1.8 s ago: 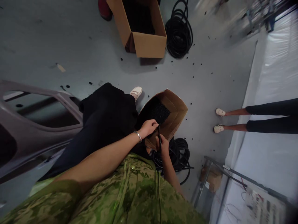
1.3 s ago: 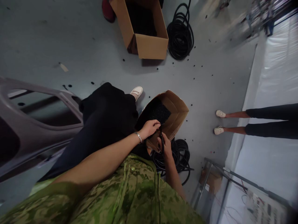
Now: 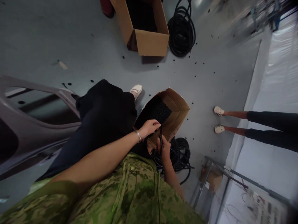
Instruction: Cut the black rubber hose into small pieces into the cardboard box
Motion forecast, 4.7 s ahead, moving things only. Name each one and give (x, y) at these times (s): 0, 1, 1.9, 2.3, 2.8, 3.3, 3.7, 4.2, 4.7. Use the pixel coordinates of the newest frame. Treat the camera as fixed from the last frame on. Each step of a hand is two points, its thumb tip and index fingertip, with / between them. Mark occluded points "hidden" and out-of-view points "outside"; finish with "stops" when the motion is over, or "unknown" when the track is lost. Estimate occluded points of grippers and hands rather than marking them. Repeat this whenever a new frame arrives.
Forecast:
black rubber hose: (156, 127) (154, 127) (154, 127) (154, 128) stops

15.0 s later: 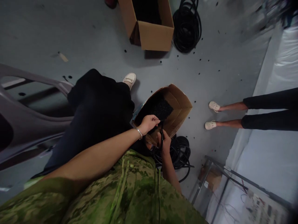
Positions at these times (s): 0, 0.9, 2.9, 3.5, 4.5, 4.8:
black scissors: (162, 133) (159, 136) (172, 166) (163, 135) stops
right hand: (158, 133)/(159, 129) (156, 134)/(155, 132) (168, 160)/(167, 155) (158, 134)/(160, 127) (158, 134)/(158, 128) (158, 134)/(158, 128)

